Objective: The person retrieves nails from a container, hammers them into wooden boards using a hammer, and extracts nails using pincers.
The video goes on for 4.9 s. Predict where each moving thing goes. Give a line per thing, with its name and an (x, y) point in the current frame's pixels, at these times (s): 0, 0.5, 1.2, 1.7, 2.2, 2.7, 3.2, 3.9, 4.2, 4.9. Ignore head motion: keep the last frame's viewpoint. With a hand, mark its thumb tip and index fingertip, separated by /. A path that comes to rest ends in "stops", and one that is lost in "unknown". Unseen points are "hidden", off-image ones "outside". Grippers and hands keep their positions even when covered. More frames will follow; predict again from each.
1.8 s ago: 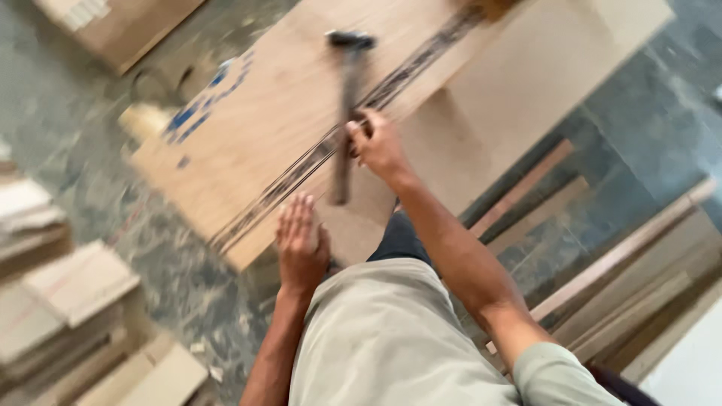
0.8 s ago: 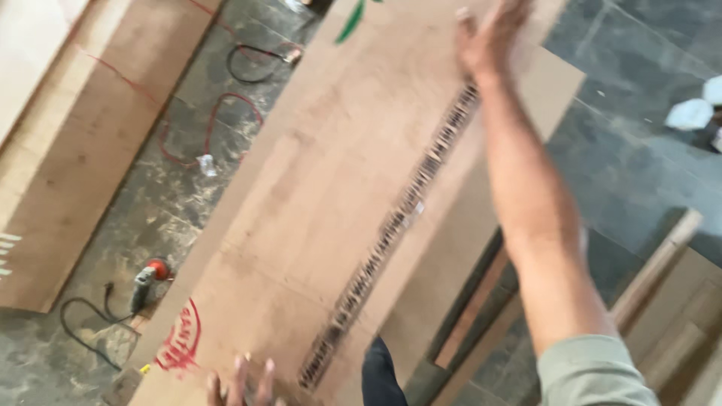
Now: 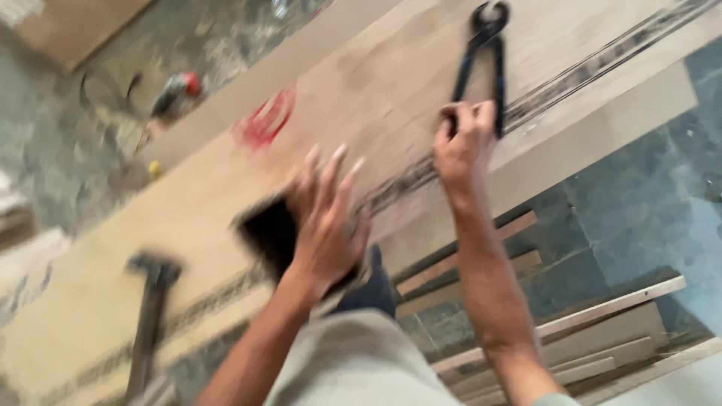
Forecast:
ball-peen hammer: (148, 316) (148, 316) (148, 316) (148, 316) (180, 300) (147, 339) (90, 364) outside outside outside
wooden nail box: (282, 239) (329, 231) (292, 256) stops
black metal pincers: (483, 68) (310, 174) hidden hidden hidden hidden hidden hidden hidden hidden
small metal nail: hidden hidden hidden outside (41, 360) (36, 349) (37, 331) (33, 337) (40, 333) (37, 346)
left hand: (360, 211)/(356, 164) (176, 347)/(162, 327) outside outside (44, 363)/(42, 357) (38, 349)/(33, 346) (41, 331)/(33, 330) (37, 338)/(28, 337) (42, 333)/(36, 331) (43, 346)/(33, 345)
right hand: (451, 118)/(450, 110) (334, 251)/(338, 240) (135, 396)/(118, 394) outside (188, 306)/(186, 300) (155, 348)/(164, 338) (99, 370)/(113, 357) outside outside outside

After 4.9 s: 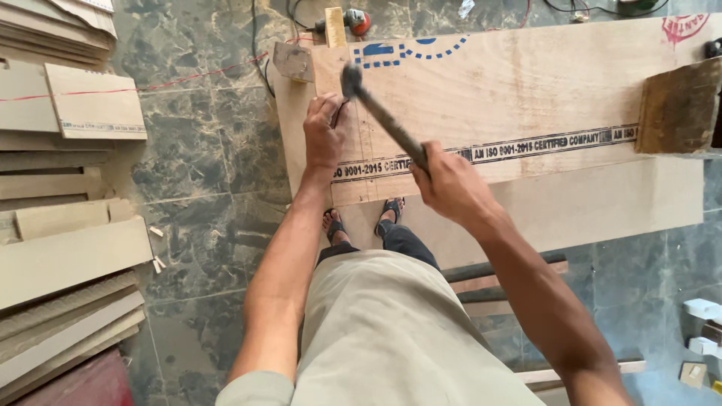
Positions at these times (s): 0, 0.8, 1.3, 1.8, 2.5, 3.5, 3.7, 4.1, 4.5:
ball-peen hammer: (393, 127) (403, 110) (397, 99) (393, 113) (404, 100) (399, 99) (441, 84) (418, 85) (419, 86)
left hand: (346, 105)/(344, 97) (347, 107)/(344, 98) (346, 105)/(344, 99) (347, 106)/(345, 100) (345, 108)/(343, 98) (363, 165)/(370, 140) stops
right hand: (415, 163)/(427, 153) (417, 166)/(432, 162) (415, 158)/(433, 155) (412, 166)/(427, 164) (421, 152)/(436, 148) (414, 140)/(429, 136) (434, 140)/(451, 136) (425, 144)/(440, 140) (428, 142)/(443, 136)

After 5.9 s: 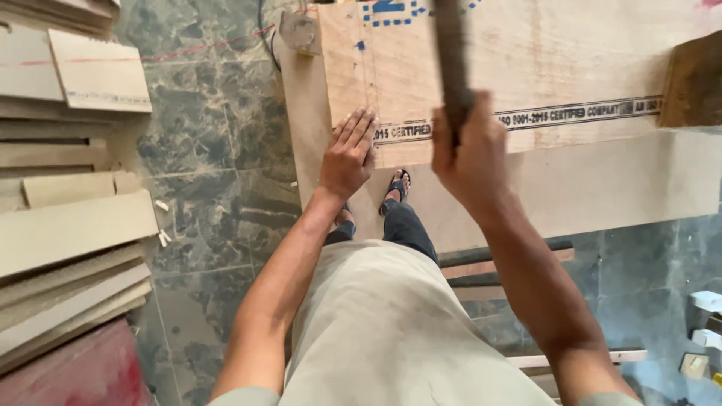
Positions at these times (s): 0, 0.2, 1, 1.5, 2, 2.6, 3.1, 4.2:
ball-peen hammer: (451, 56) (473, 58) (471, 110) (502, 95) (498, 94) (454, 132) (436, 126) (398, 128)
small metal nail: hidden hidden hidden hidden hidden (593, 97) (333, 116) (337, 114)
left hand: (366, 146)/(373, 119) (367, 147)/(374, 120) (405, 141)/(405, 124) (704, 113)/(713, 107) (655, 121)/(648, 124) (586, 104)/(596, 92) (337, 118)/(330, 113) (337, 117)/(337, 109)
right hand: (439, 113)/(454, 108) (443, 117)/(457, 114) (458, 118)/(456, 126) (475, 117)/(466, 129) (477, 110)/(468, 122) (452, 117)/(442, 114) (423, 134)/(421, 139) (410, 167)/(421, 153)

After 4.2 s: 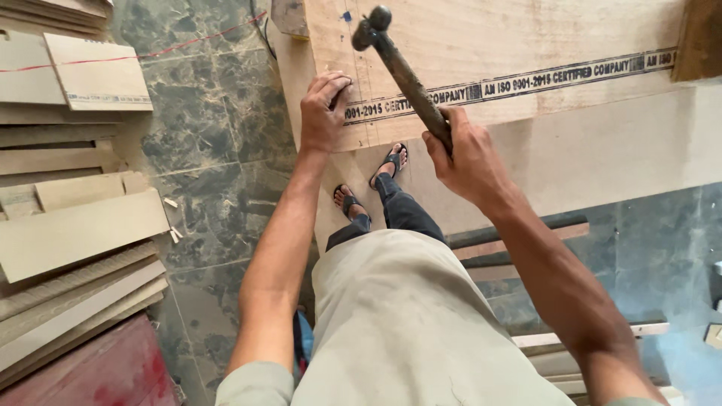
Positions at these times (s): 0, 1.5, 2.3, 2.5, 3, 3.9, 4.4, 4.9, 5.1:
ball-peen hammer: (413, 90) (409, 88) (390, 108) (421, 88) (424, 89) (392, 99) (408, 92) (447, 104) (393, 126)
left hand: (348, 88)/(347, 79) (350, 91)/(348, 83) (348, 93)/(344, 85) (348, 98)/(343, 84) (363, 133)/(315, 106) (358, 129)/(330, 109) (364, 130)/(338, 108) stops
right hand: (427, 131)/(439, 115) (422, 157)/(439, 151) (409, 148)/(424, 138) (426, 156)/(443, 147) (429, 149)/(441, 140) (409, 141)/(422, 130) (419, 153)/(435, 144) (429, 159)/(445, 147) (415, 153)/(427, 145)

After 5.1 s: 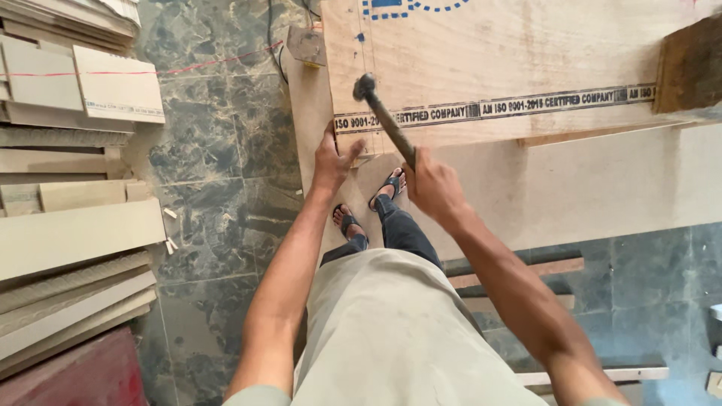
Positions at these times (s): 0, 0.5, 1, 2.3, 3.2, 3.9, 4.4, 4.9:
ball-peen hammer: (390, 127) (390, 113) (430, 115) (428, 131) (432, 130) (406, 145) stops
black metal pincers: hidden hidden hidden hidden hidden hidden (658, 62) (592, 59)
left hand: (363, 140)/(340, 117) (364, 138)/(342, 119) (367, 139)/(344, 120) (366, 138)/(344, 129) (360, 143)/(338, 128) (468, 127)/(459, 97) (526, 116)/(516, 90) (465, 111)/(454, 81)
right hand: (411, 160)/(422, 153) (407, 155)/(421, 148) (414, 167)/(427, 158) (422, 163)/(433, 154) (427, 152)/(439, 140) outside/(711, 70) (679, 84)/(674, 80) outside

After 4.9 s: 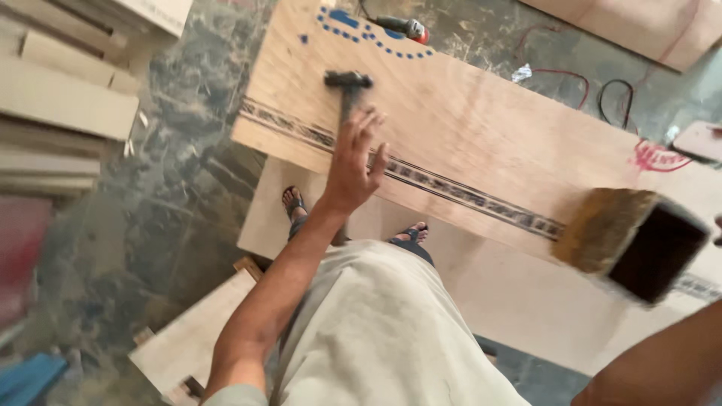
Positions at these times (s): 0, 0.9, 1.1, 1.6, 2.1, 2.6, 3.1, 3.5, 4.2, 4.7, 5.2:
black metal pincers: (547, 166) (336, 58) (305, 29) (302, 32) (305, 22) (309, 12) (327, 3) (330, 15) (338, 35) (338, 35) (331, 15)
left hand: (384, 144)/(381, 111) (335, 114)/(319, 70) (295, 62)/(278, 48) (311, 70)/(312, 72) (326, 57)/(321, 22) (364, 17)/(360, 18) (370, 6)/(369, 9) (368, 2)/(367, 6) (374, 10)/(370, 13) (359, 1)/(359, 15) outside
right hand: (699, 159)/(694, 150) (339, 48)/(351, 3) (318, 28)/outside (319, 13)/outside unknown

